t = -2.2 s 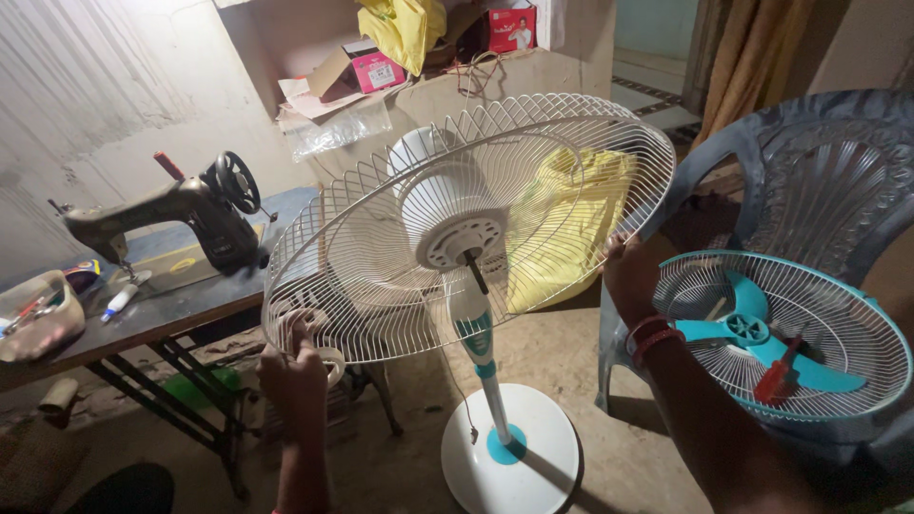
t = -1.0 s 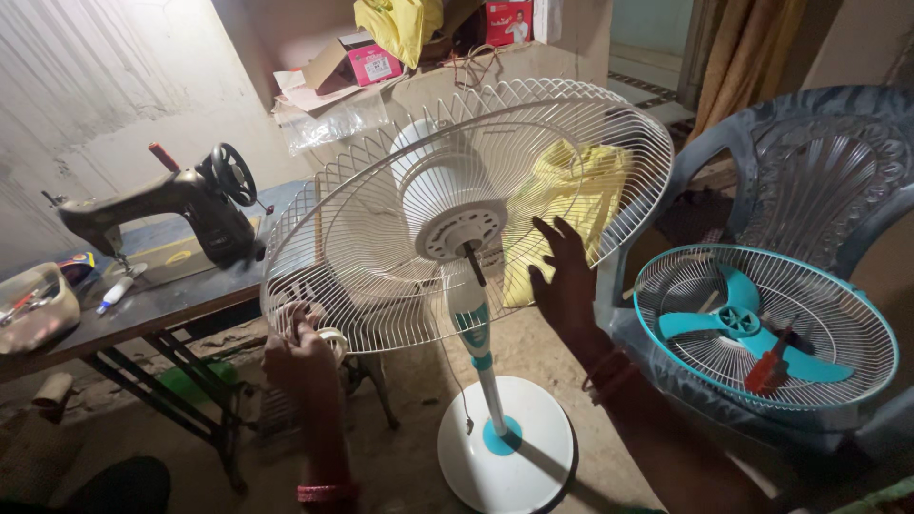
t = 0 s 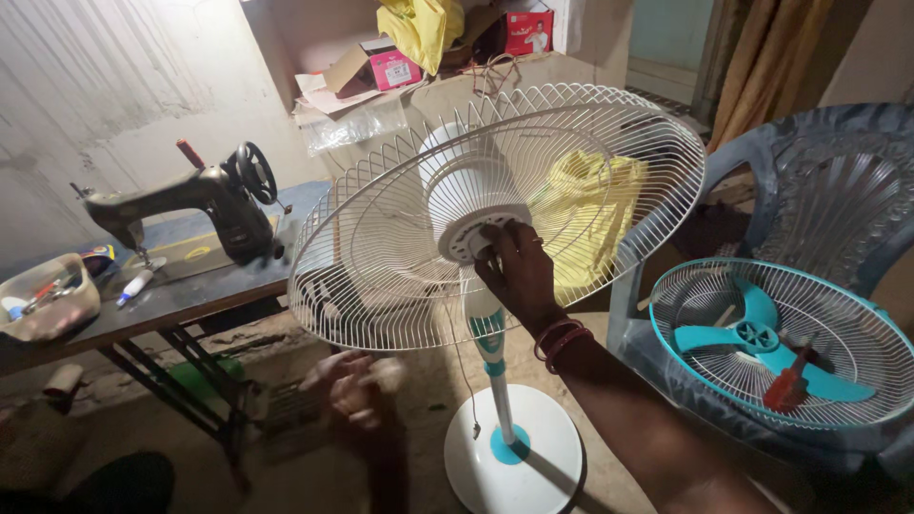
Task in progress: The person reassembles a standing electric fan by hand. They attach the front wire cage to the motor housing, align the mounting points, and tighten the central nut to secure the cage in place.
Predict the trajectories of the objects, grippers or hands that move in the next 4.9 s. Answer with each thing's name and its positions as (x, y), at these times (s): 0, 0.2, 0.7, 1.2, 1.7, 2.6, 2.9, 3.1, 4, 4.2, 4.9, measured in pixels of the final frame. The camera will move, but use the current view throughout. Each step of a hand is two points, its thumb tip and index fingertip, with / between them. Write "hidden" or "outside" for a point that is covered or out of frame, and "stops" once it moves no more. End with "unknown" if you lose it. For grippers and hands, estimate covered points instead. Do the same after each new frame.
white plastic ring nut: (384, 376) (460, 343) (479, 300) (478, 294) (486, 293) (521, 314) (527, 306) (509, 295) (492, 251) (496, 248) (496, 245)
left hand: (321, 401)/(308, 390) (441, 315)/(456, 294) (453, 250)/(473, 272) (468, 242)/(474, 256) (472, 241)/(476, 256) (472, 245)/(473, 254) (474, 245)/(473, 257) (473, 246)/(470, 255) (472, 249)/(478, 250) (475, 248)/(475, 249) (466, 257)/(482, 255)
right hand: (480, 260)/(487, 229) (483, 260)/(485, 234) (482, 264)/(488, 235) (489, 265)/(491, 234) (500, 308)/(499, 293) (528, 313)/(530, 296) (536, 303)/(541, 285) (515, 298)/(526, 282) (498, 254)/(514, 245) (484, 263)/(516, 240) (473, 260)/(512, 241)

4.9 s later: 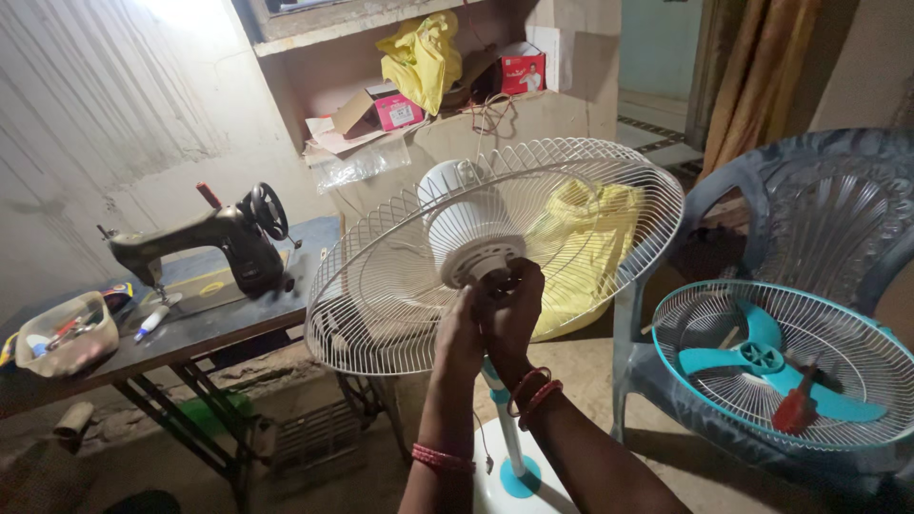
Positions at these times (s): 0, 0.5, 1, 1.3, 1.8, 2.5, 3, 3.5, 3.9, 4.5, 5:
left hand: (466, 286)/(481, 283) (394, 345)/(377, 355) (457, 280)/(498, 288) (452, 278)/(475, 264) (454, 273)/(485, 265) (447, 277)/(482, 268) (444, 286)/(489, 278) (443, 276)/(494, 256) (441, 271)/(493, 256) (438, 268)/(487, 256) (434, 266)/(491, 254)
right hand: (471, 288)/(507, 269) (461, 283)/(507, 262) (470, 282)/(509, 263) (473, 286)/(507, 262) (469, 280)/(506, 253) (473, 289)/(500, 253) (478, 293)/(495, 257) (471, 288)/(497, 256) (463, 286)/(499, 255) (463, 283)/(503, 258) (478, 264)/(506, 273)

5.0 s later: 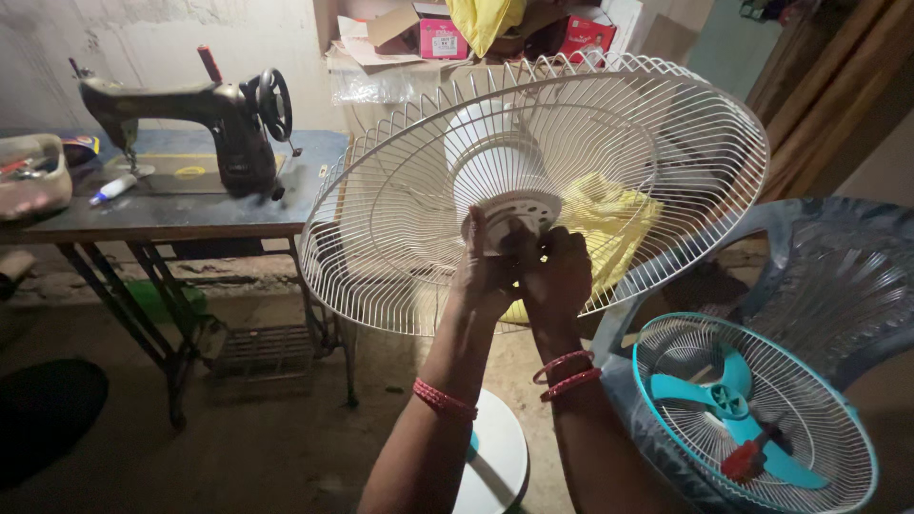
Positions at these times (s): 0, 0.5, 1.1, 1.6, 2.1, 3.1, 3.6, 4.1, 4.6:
white wire fan cage: (523, 198) (528, 207) (529, 205) (528, 205) (523, 206) (526, 217) (522, 215) (538, 217) (541, 217)
left hand: (465, 215)/(524, 221) (474, 222)/(523, 217) (474, 218)/(527, 225) (473, 222)/(521, 227) (471, 225)/(518, 240) (480, 224)/(520, 246) (476, 231)/(497, 244) (409, 298)/(356, 259) (375, 206)/(417, 176)
right hand: (515, 227)/(539, 245) (494, 254)/(547, 238) (514, 247)/(551, 240) (504, 243)/(548, 237) (549, 231)/(546, 250) (548, 243)/(542, 256) (495, 251)/(540, 235) stops

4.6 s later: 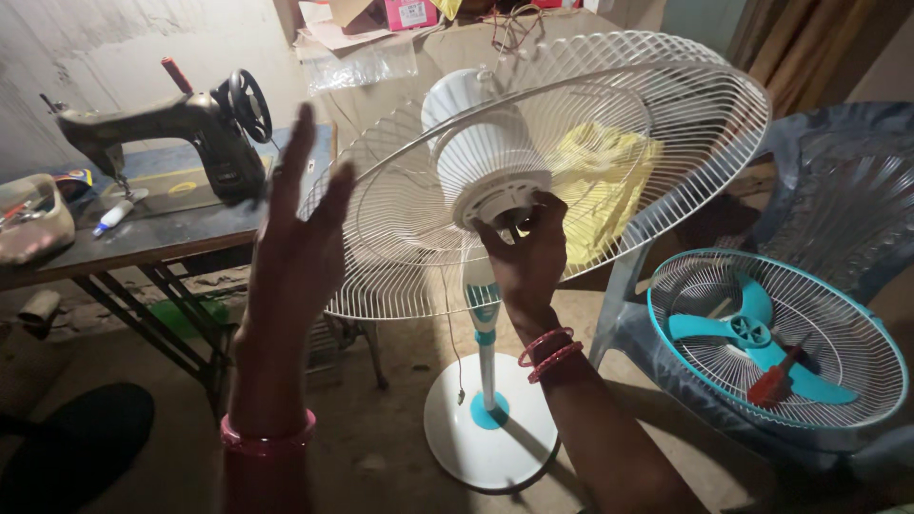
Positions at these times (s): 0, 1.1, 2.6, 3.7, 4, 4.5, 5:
left hand: (329, 201)/(354, 166) (338, 183)/(352, 135) (335, 197)/(359, 149) (333, 201)/(361, 155) (335, 196)/(361, 151) (337, 197)/(360, 156) (338, 207)/(358, 160)
right hand: (472, 225)/(530, 199) (497, 201)/(535, 202) (536, 193)/(497, 227) (483, 211)/(530, 208) (508, 200)/(505, 215) (472, 217)/(531, 196) (472, 213)/(525, 207)

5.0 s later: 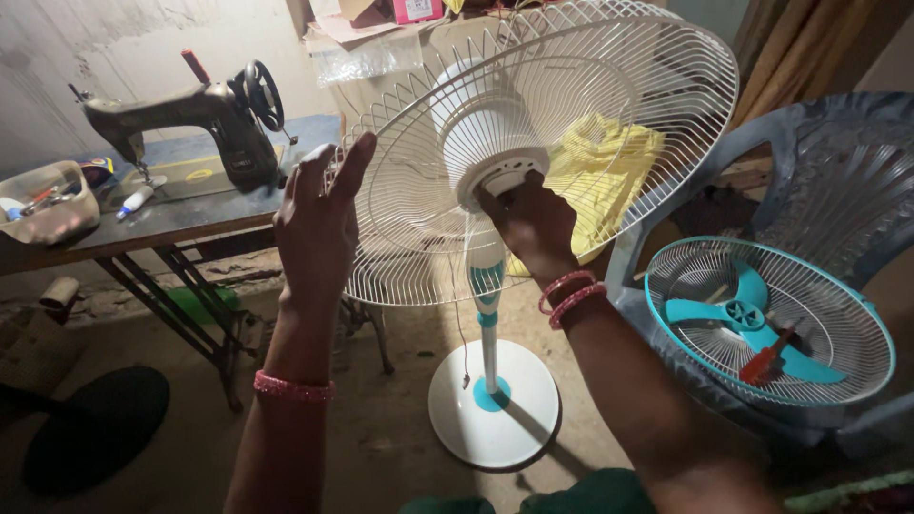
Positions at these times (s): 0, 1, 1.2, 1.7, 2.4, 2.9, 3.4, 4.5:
left hand: (350, 185)/(369, 139) (331, 235)/(320, 166) (334, 241)/(316, 185) (318, 244)/(309, 181) (320, 242)/(311, 186) (319, 243)/(311, 184) (328, 256)/(309, 209) (328, 275)/(309, 225)
right hand: (475, 195)/(526, 191) (487, 227)/(522, 193) (513, 243)/(530, 191) (482, 193)/(520, 187) (483, 184)/(501, 204) (493, 184)/(498, 212) (501, 206)/(537, 164) (497, 251)/(506, 212)

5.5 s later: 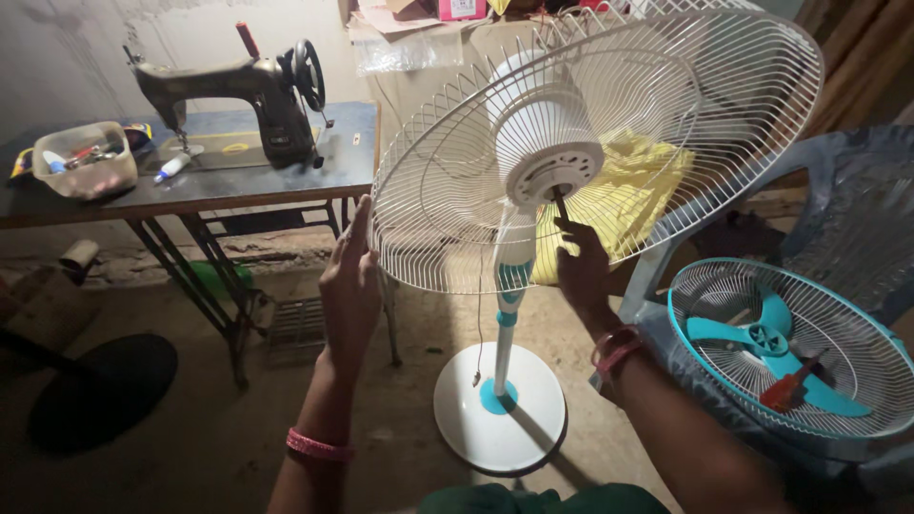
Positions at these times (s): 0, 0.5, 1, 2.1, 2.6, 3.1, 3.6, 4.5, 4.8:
left hand: (367, 251)/(363, 198) (372, 253)/(363, 203) (379, 251)/(353, 202) (430, 177)/(406, 97) (414, 139)/(399, 116) (407, 134)/(397, 111) (403, 131)/(395, 119) (403, 130)/(388, 86) (493, 219)/(489, 197)
right hand: (558, 245)/(568, 214) (556, 177)/(540, 206) (548, 165)/(542, 197) (526, 196)/(571, 179) (528, 205)/(570, 186) (562, 245)/(576, 199) (560, 237)/(566, 203) (541, 225)/(540, 204) (541, 226)/(545, 199)

